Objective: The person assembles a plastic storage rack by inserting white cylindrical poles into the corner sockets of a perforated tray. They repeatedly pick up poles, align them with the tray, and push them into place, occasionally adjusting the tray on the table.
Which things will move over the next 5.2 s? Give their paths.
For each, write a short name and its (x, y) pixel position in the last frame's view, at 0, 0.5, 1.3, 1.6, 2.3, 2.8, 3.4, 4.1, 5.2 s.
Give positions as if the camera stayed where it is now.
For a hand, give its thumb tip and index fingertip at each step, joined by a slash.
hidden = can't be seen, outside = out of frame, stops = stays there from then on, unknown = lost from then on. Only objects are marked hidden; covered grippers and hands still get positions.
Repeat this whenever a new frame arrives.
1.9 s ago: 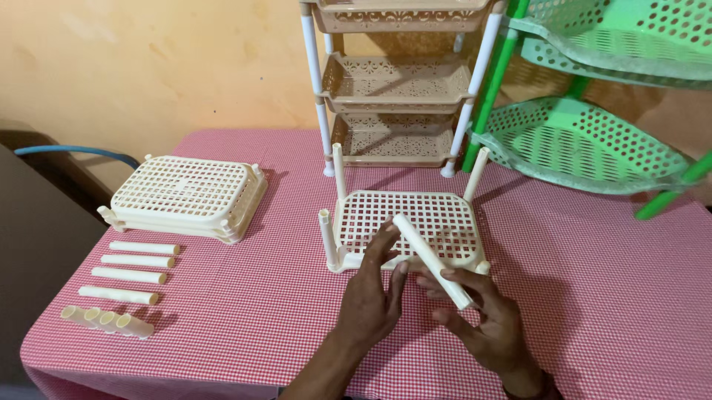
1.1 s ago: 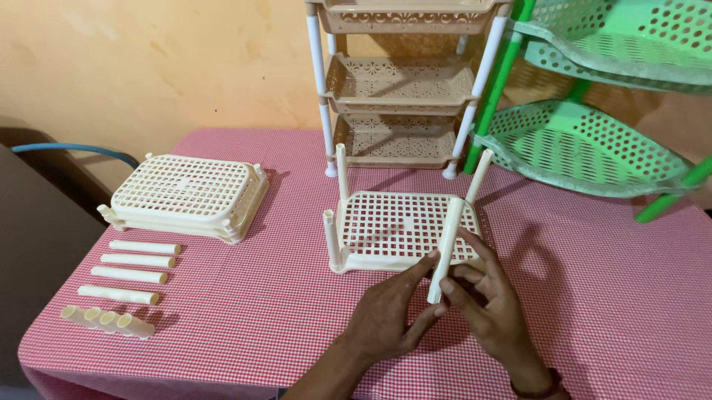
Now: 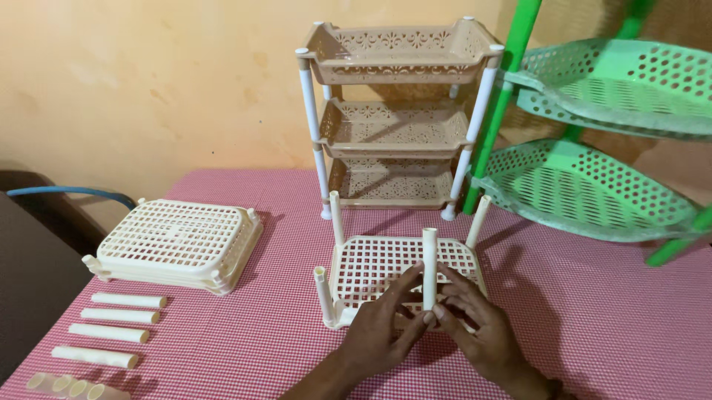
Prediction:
white plastic pole: (429, 276) (431, 283) (448, 311) (444, 305) (445, 293) (438, 299) (436, 293) (445, 293) (426, 276)
left hand: (429, 318)/(419, 265) (427, 314)/(421, 266) (433, 324)/(439, 288) (434, 332)/(440, 286) (444, 339)/(434, 279) (438, 333)/(432, 279) (438, 338)/(430, 276) (421, 320)/(424, 291) (385, 284)/(380, 269)
right hand: (440, 310)/(441, 268) (438, 320)/(443, 270) (445, 320)/(443, 296) (459, 311)/(446, 287) (449, 310)/(452, 273) (445, 313)/(444, 280) (443, 309)/(443, 279) (467, 292)/(477, 255) (472, 289)/(468, 267)

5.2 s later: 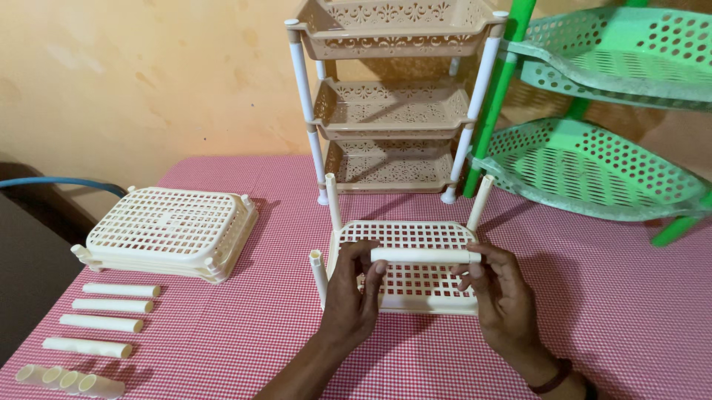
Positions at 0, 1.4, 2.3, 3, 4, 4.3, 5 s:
white plastic pole: (425, 256) (425, 253) (407, 261) (428, 272) (441, 282) (426, 293) (428, 275)
left hand: (382, 264)/(377, 249) (376, 263)/(375, 237) (404, 279)/(378, 229) (425, 298)/(423, 250) (419, 297)/(428, 271) (417, 299)/(431, 275) (421, 298)/(421, 254)
right hand: (473, 269)/(468, 247) (472, 266)/(474, 245) (426, 306)/(429, 271) (440, 293)/(438, 255) (442, 297)/(437, 278) (445, 296)/(437, 276) (436, 300)/(440, 263)

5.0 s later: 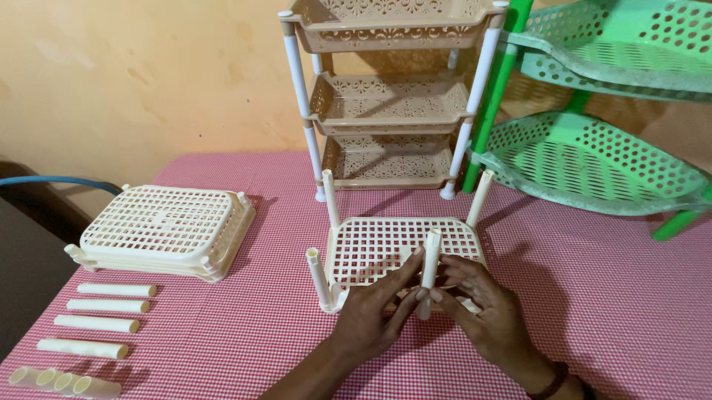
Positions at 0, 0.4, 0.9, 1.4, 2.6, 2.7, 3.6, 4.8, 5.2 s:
white plastic pole: (428, 273) (429, 274) (431, 273) (432, 274) (424, 290) (425, 291) (258, 386) (161, 347) (171, 349)
left hand: (421, 297)/(421, 252) (422, 296)/(416, 249) (424, 298)/(418, 262) (424, 303)/(419, 265) (429, 305)/(416, 254) (429, 304)/(414, 255) (221, 396)/(208, 351) (124, 353)/(129, 337) (138, 350)/(131, 350)
right hand: (436, 298)/(440, 261) (438, 297)/(441, 262) (440, 294)/(442, 259) (439, 296)/(444, 261) (439, 309)/(437, 255) (430, 321)/(435, 257) outside/(284, 374) (175, 361)/(172, 339) (183, 362)/(180, 342)

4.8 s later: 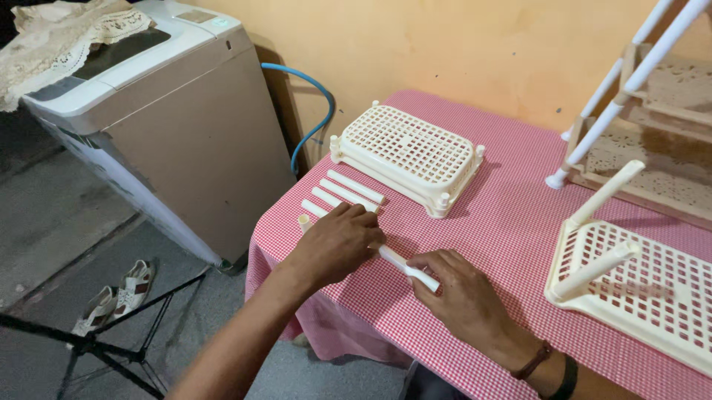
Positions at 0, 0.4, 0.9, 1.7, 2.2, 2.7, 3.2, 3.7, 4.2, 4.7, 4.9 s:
white plastic pole: (596, 269) (596, 269) (596, 269) (596, 269) (596, 269) (596, 269) (577, 292) (572, 287) stops
left hand: (378, 255)/(381, 244) (376, 257)/(369, 253) (377, 260)/(377, 252) (438, 277)/(433, 224) (573, 340)/(568, 268) (617, 344)/(590, 269) (567, 327)/(570, 299) (559, 316)/(564, 298) (557, 322)/(560, 298) (554, 321)/(561, 290) (553, 318)/(560, 290)
right hand: (411, 285)/(410, 263) (409, 287)/(405, 268) (406, 289)/(412, 257) (451, 319)/(472, 258) (574, 356)/(646, 300) (630, 378)/(704, 328) (576, 320)/(582, 292) (568, 314)/(574, 293) (568, 311)/(571, 291) stops

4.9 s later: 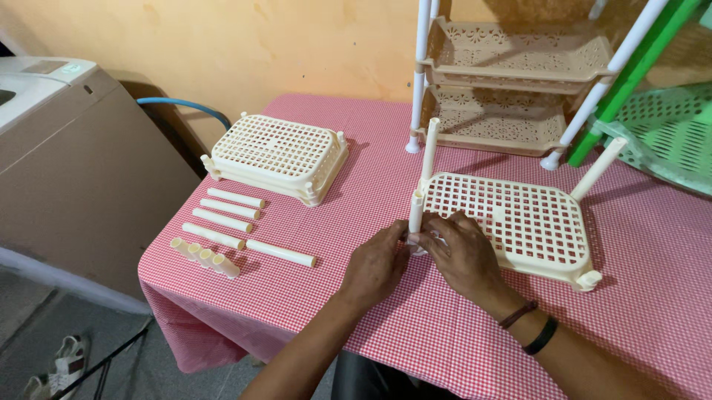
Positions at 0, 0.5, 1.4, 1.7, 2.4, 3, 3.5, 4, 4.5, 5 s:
white plastic pole: (415, 217) (415, 215) (420, 209) (428, 210) (504, 212) (532, 208) stops
left hand: (409, 249)/(407, 223) (409, 248)/(408, 226) (413, 244)/(408, 223) (413, 246)/(408, 229) (448, 225)/(440, 206) (494, 215)/(481, 195) (484, 214)/(476, 192) (486, 212)/(479, 188) stops
right hand: (416, 240)/(421, 220) (416, 240)/(420, 225) (415, 236)/(420, 220) (418, 234)/(423, 220) (542, 231)/(550, 207) (573, 228)/(575, 205) (575, 234)/(587, 208) (581, 235)/(594, 211) stops

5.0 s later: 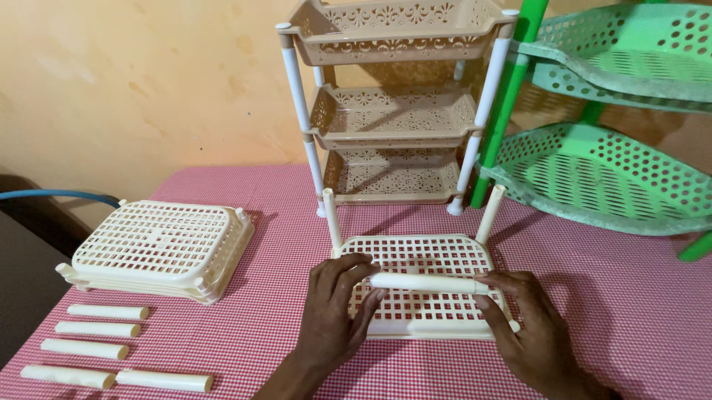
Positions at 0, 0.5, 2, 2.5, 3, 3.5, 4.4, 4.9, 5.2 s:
white plastic pole: (428, 283) (430, 286) (430, 286) (428, 284) (429, 284) (429, 282) (425, 282) (416, 290) (422, 294)
left hand: (383, 293)/(373, 268) (383, 294)/(375, 273) (388, 300)/(378, 272) (386, 299)/(377, 274) (385, 298)/(378, 272) (386, 297)/(377, 272) (376, 292)/(368, 266) (420, 315)/(374, 258) (436, 334)/(438, 288)
right hand: (479, 305)/(486, 280) (478, 306)/(484, 282) (480, 303)/(484, 280) (478, 302)/(486, 275) (481, 301)/(484, 278) (479, 302)/(483, 277) (474, 306)/(478, 281) (443, 341)/(450, 326) (443, 342)/(443, 328)

